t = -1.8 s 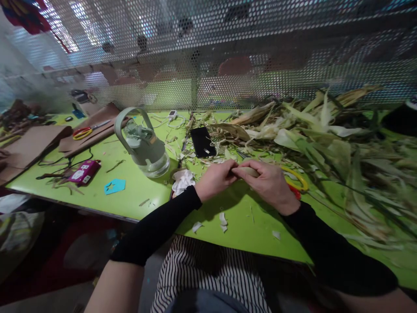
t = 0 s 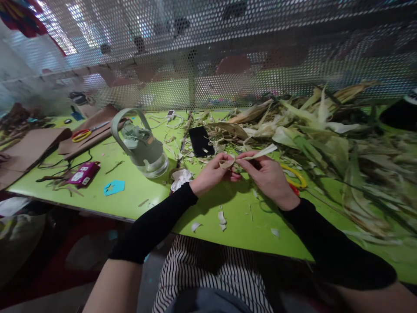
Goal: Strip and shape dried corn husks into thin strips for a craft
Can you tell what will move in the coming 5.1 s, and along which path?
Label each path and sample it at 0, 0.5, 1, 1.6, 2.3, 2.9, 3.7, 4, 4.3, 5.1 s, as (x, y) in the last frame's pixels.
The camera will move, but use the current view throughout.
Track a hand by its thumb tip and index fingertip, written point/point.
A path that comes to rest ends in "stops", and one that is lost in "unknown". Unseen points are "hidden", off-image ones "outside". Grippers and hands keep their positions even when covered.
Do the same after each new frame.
thin pale green corn husk strip: (236, 161) (236, 163) (235, 167) (233, 166) (233, 164) (232, 165) (232, 167) (236, 167) stops
left hand: (237, 158)/(232, 162) (243, 177)/(235, 168) (237, 170)/(231, 165) (237, 173)/(233, 167) (237, 171)/(231, 163) (236, 165)/(231, 161) (233, 167)/(230, 163) (242, 170)/(232, 164) (243, 172)/(232, 168) (242, 168)/(233, 165)
right hand: (236, 160)/(235, 161) (235, 159)/(238, 161) (234, 164)/(235, 165) (235, 165)/(235, 169) (235, 164)/(236, 167) (234, 164)/(234, 164) (232, 170)/(233, 166) (236, 171)/(236, 167) (235, 173)/(235, 171) (238, 169)/(238, 168)

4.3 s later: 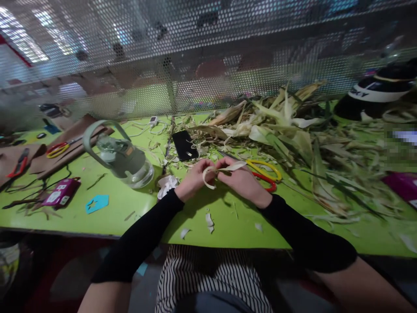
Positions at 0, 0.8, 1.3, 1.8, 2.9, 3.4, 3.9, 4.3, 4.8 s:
thin pale green corn husk strip: (216, 170) (218, 169) (218, 167) (219, 168) (223, 164) (218, 163) (215, 158) (214, 163) (214, 165)
left hand: (222, 172)/(212, 169) (221, 167)/(213, 166) (215, 170)/(212, 166) (215, 171)/(212, 166) (214, 167)/(211, 164) (222, 165)/(214, 166) (213, 161)/(211, 161) (215, 164)/(212, 164) (216, 165)/(213, 164)
right hand: (216, 173)/(215, 171) (217, 169)/(217, 168) (215, 167)/(217, 168) (214, 171)/(217, 168) (212, 165)/(216, 163) (212, 163)/(217, 164) (217, 158)/(219, 162) (218, 160)/(219, 160) (218, 160)/(228, 174)

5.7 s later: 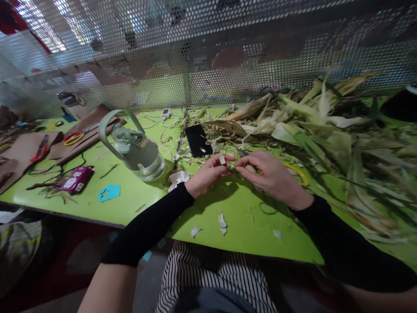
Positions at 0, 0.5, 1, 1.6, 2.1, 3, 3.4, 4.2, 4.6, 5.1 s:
thin pale green corn husk strip: (231, 168) (235, 170) (235, 170) (235, 172) (238, 161) (235, 162) (228, 163) (234, 161) stops
left hand: (230, 172)/(233, 161) (238, 168)/(234, 165) (237, 169)/(237, 166) (237, 170)/(235, 169) (234, 163)/(227, 152) (236, 160)/(236, 165) (232, 154)/(227, 160) (239, 160)/(231, 161) (238, 161)/(231, 159) (237, 163)/(237, 164)
right hand: (236, 167)/(239, 171) (240, 168)/(243, 173) (240, 166)/(235, 170) (239, 168)/(235, 171) (233, 166)/(232, 164) (235, 163)/(236, 168) (235, 164)/(240, 156) (238, 163)/(237, 161) (240, 163)/(238, 164) (238, 166)/(241, 169)

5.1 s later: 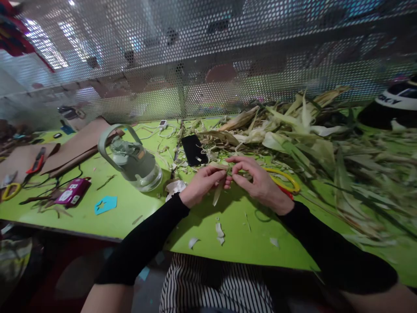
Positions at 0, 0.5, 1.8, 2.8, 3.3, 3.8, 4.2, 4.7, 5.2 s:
left hand: (230, 171)/(230, 172) (226, 167)/(224, 167) (238, 183)/(232, 174) (234, 178)/(230, 174) (237, 171)/(224, 177) (235, 170)/(225, 175) (231, 180)/(228, 175) (234, 180)/(229, 180) (229, 172)/(225, 176)
right hand: (231, 174)/(234, 177) (231, 175)/(238, 184) (231, 168)/(237, 170) (229, 167)/(233, 171) (231, 168)/(233, 171) (232, 168)/(233, 169) (231, 167)/(233, 169) (229, 168)/(231, 171) (228, 169)/(233, 172)

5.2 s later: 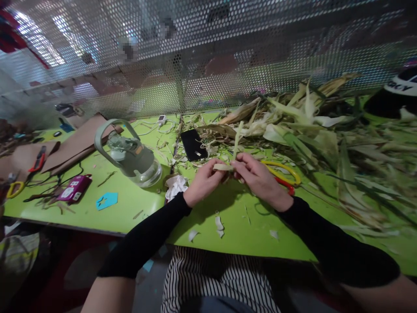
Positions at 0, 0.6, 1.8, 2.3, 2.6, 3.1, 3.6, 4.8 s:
left hand: (228, 166)/(224, 170) (234, 167)/(224, 174) (236, 170)/(229, 172) (239, 172)/(232, 179) (234, 166)/(232, 175) (230, 173)/(229, 176) (233, 180)/(231, 182) (223, 162)/(225, 169)
right hand: (228, 162)/(233, 166) (233, 164)/(233, 167) (228, 164)/(231, 167) (226, 164)/(227, 169) (229, 158)/(237, 169) (224, 168)/(226, 164) (223, 170)/(226, 172) (226, 163)/(228, 166)

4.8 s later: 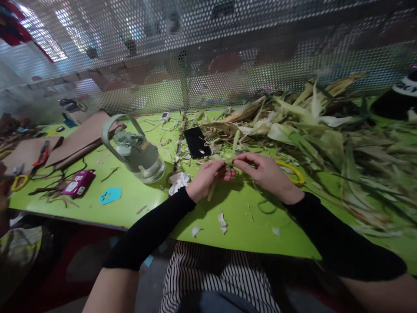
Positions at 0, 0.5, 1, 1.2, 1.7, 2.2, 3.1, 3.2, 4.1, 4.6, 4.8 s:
left hand: (228, 159)/(229, 167) (234, 166)/(231, 166) (225, 157)/(229, 154) (228, 160)/(231, 155) (229, 157)/(232, 153) (234, 158)/(233, 162) (235, 162)/(231, 162) (237, 162)/(235, 166) (236, 161)/(231, 166) (238, 164)/(230, 164) (239, 164)/(230, 166)
right hand: (231, 160)/(233, 164) (231, 163)/(234, 163) (223, 169)/(234, 180) (224, 166)/(231, 177) (226, 167)/(231, 173) (230, 174)/(232, 174) (233, 167)/(235, 176) (234, 169)/(235, 177) (233, 166)/(237, 178) (236, 166)/(243, 178) (233, 172)/(243, 182)

